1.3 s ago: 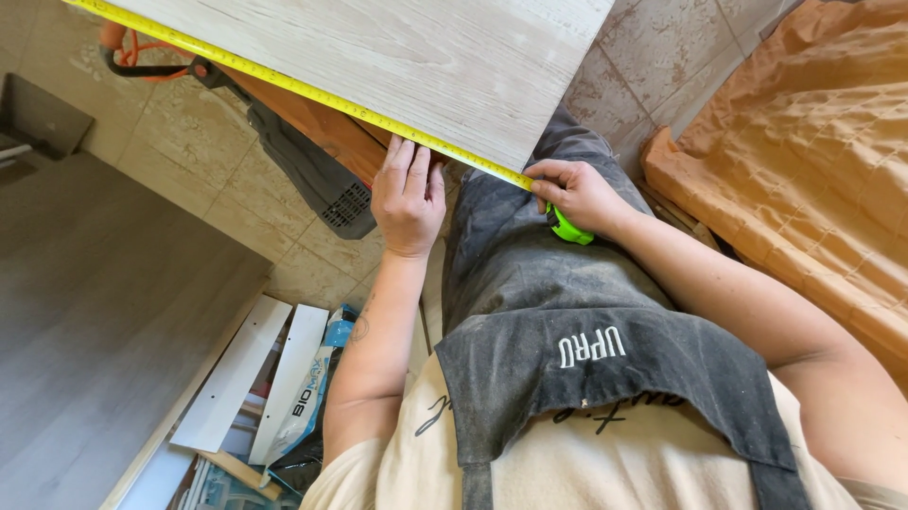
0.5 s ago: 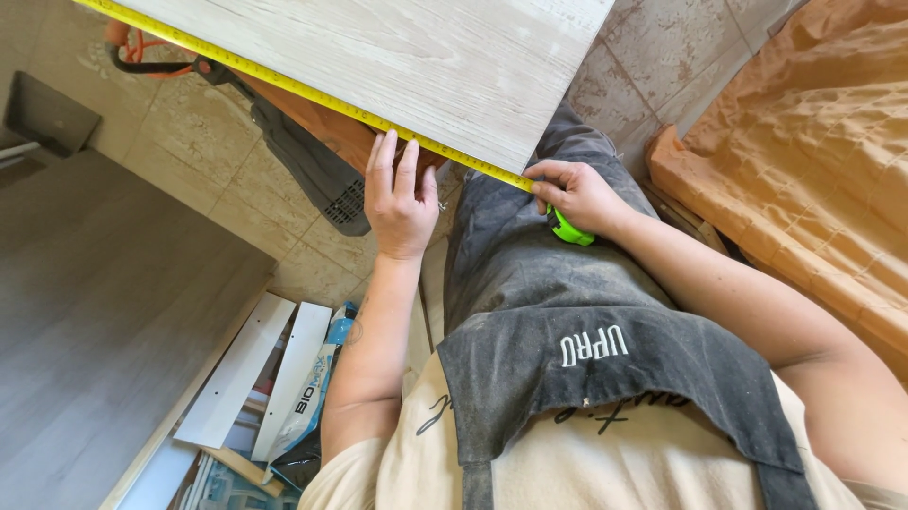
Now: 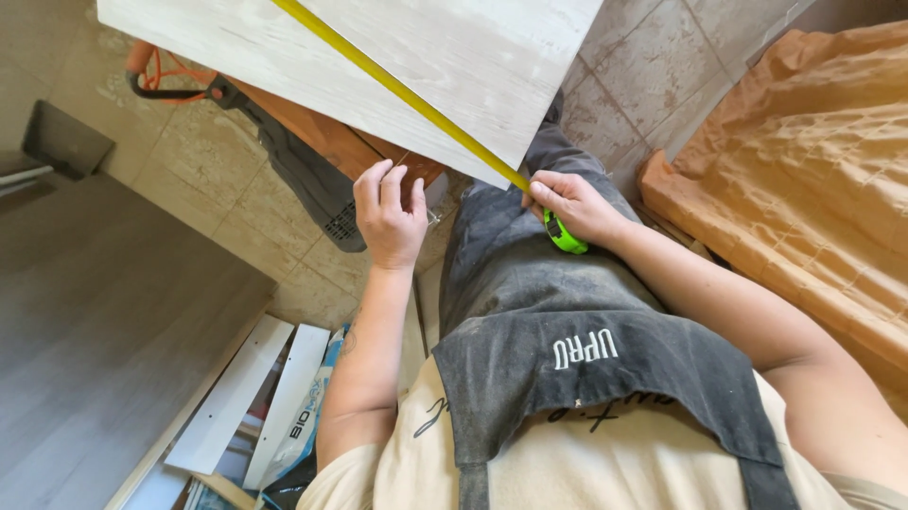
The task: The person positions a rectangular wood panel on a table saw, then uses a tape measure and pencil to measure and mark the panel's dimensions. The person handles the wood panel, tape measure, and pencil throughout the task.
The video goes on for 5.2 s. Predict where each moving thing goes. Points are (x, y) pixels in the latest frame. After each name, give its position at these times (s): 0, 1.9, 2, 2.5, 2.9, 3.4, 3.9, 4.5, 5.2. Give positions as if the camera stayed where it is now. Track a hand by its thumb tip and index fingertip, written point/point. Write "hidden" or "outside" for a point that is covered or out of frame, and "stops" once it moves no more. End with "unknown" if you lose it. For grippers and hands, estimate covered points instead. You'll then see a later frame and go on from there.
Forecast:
light wood-grain rectangular panel: (390, 64) (390, 64) (390, 64) outside outside (270, 34) (344, 46) (356, 27) (342, 27)
left hand: (419, 178)/(403, 167) (417, 233)/(420, 246) (328, 195)/(326, 209) (126, 19)/(105, 16) outside outside/(35, 66) (114, 27)/(134, 60) outside/(140, 16) (240, 71)/(196, 67)
right hand: (529, 186)/(523, 204) outside outside (498, 120)/(465, 123) (490, 117)/(467, 106) outside (589, 57)/(567, 64) (592, 38)/(594, 57) outside

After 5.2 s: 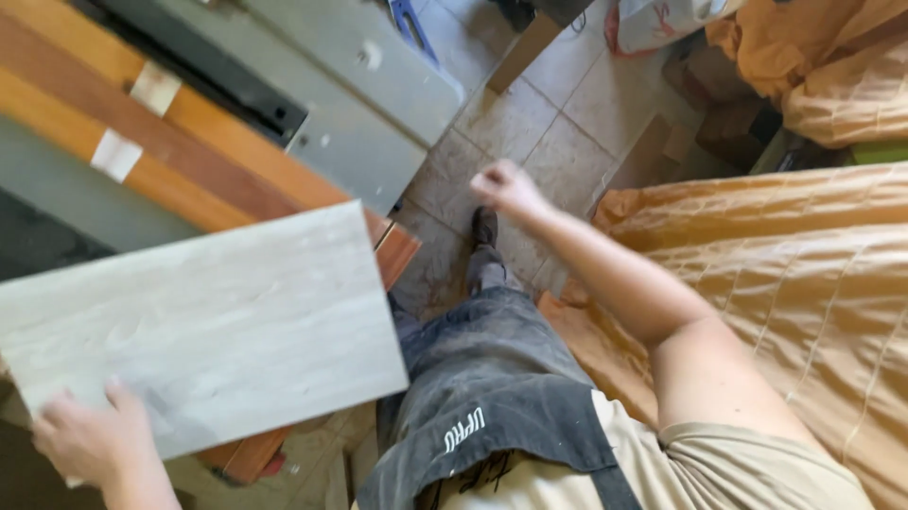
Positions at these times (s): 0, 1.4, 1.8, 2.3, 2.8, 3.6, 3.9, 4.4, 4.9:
light wood-grain rectangular panel: (206, 333) hidden (224, 345) stops
green tape measure with yellow blade: hidden (748, 52) (721, 24) (604, 239) (517, 317) (431, 318) (389, 350) (384, 388) (380, 399)
red pencil: hidden outside outside (580, 269) outside (257, 415) (249, 441) (248, 472) (184, 479)
left hand: (115, 380)/(69, 394) outside outside (597, 251)/(586, 256) outside (265, 402)/(251, 404) (256, 424)/(238, 433) (246, 460)/(244, 455) (179, 457)/(174, 461)
right hand: (471, 178)/(479, 182) (741, 40)/(733, 45) (719, 27)/(704, 29) (607, 260)/(569, 242) (496, 294)/(497, 290) (396, 307)/(416, 314) (359, 339)/(374, 346) (347, 377)/(365, 385) (342, 387)/(362, 397)

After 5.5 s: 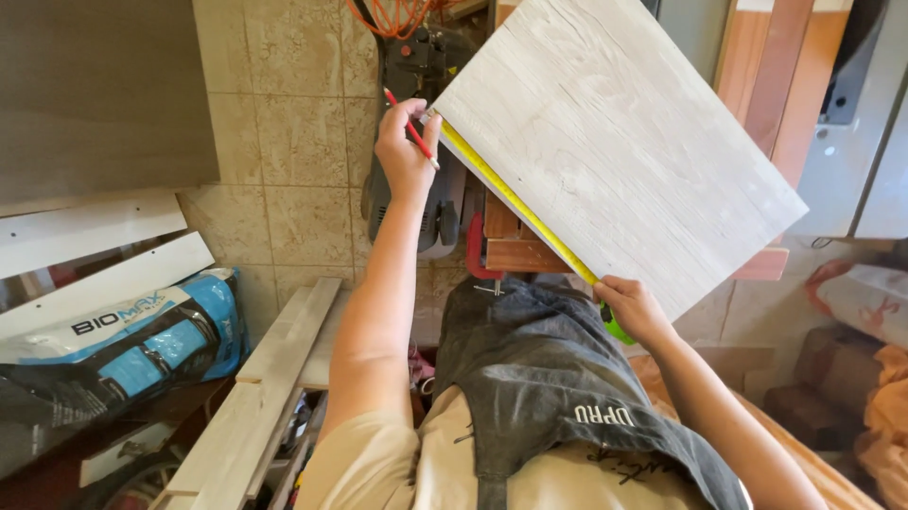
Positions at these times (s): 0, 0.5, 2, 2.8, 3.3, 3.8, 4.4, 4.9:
green tape measure with yellow blade: (616, 324) (601, 328) (665, 377) (667, 376) (666, 376) (665, 376) (695, 356) (705, 339)
red pencil: (411, 129) (409, 131) (635, 319) stops
left hand: (439, 112)/(425, 107) (414, 118)/(417, 116) (654, 336)/(656, 335) (651, 334)/(655, 337) (651, 334)/(655, 336) (652, 332)/(655, 336) (666, 330)/(669, 330) (661, 327)/(662, 333)
right hand: (591, 287)/(595, 304) (588, 287)/(590, 306) (642, 342)/(636, 348) (642, 342)/(637, 350) (641, 343)/(636, 349) (641, 342)/(637, 350) (673, 322)/(664, 326) (688, 305)/(679, 311)

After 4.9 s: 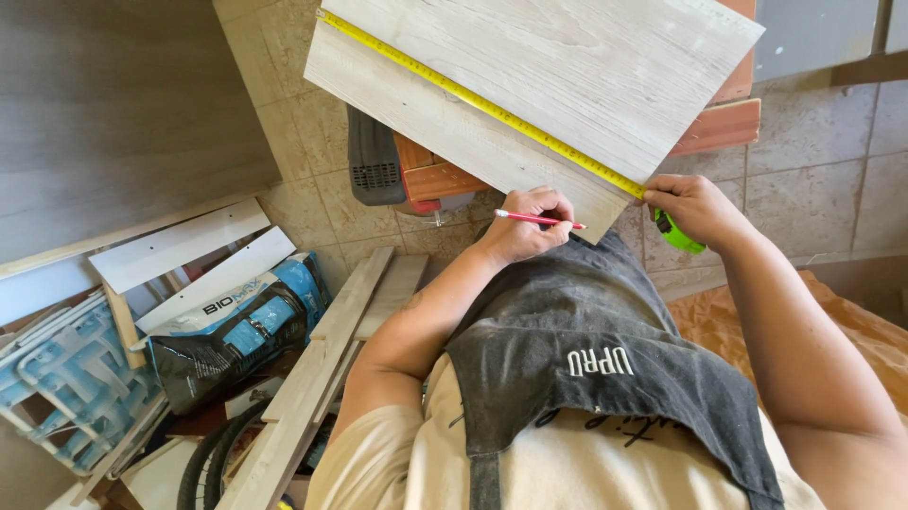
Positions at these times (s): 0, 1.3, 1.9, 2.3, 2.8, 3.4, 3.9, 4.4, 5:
red pencil: (539, 220) (370, 70) (350, 52) (402, 75) (592, 167) (592, 169) (590, 168) (590, 167) (532, 168)
left hand: (568, 221)/(567, 228) (402, 58)/(359, 31) (388, 51)/(350, 19) (427, 39)/(424, 38) (623, 185)/(628, 181) (622, 183)/(626, 183) (623, 181)/(627, 181) (623, 180)/(626, 179) (570, 174)/(573, 170)
right hand: (647, 196)/(642, 205) (647, 194)/(643, 206) (643, 198)/(637, 204) (638, 196)/(629, 206) (635, 195)/(630, 203) (634, 196)/(626, 201) (634, 196)/(626, 202) (633, 196)/(625, 200) (643, 178)/(637, 186)

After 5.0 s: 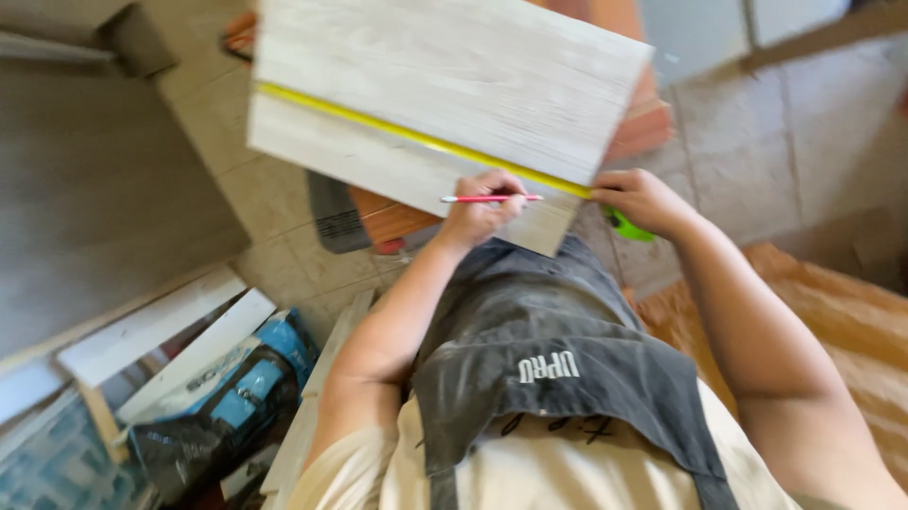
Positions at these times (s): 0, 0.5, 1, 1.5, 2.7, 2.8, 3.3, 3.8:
green tape measure with yellow blade: (627, 224) (662, 191) stops
red pencil: (490, 198) (491, 206) (525, 149) (580, 126) stops
left hand: (525, 199)/(528, 196) (519, 205)/(520, 208) (566, 153)/(569, 149) (613, 139)/(613, 136) stops
right hand: (594, 194)/(590, 201) (626, 159)/(617, 162) (620, 158)/(611, 160) stops

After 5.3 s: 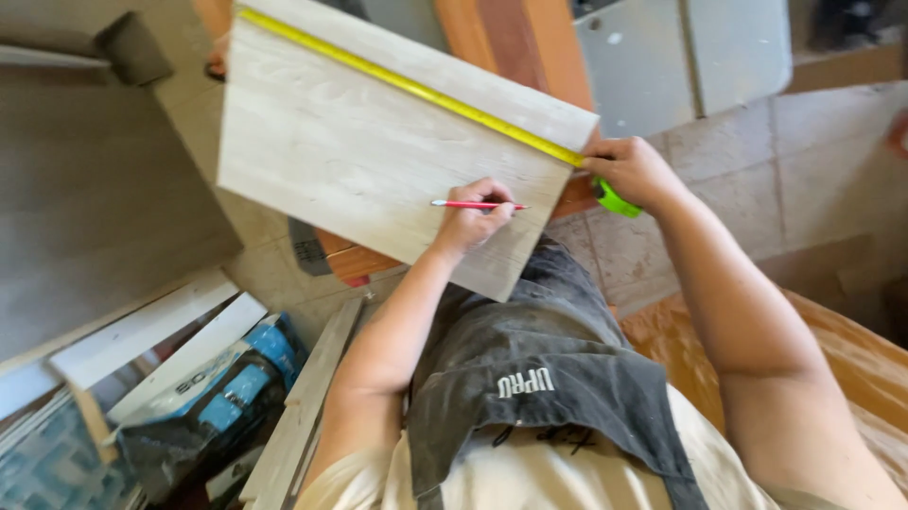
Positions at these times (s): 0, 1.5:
red pencil: (478, 205) (539, 133)
left hand: (509, 206)/(510, 203) (571, 147)/(574, 146)

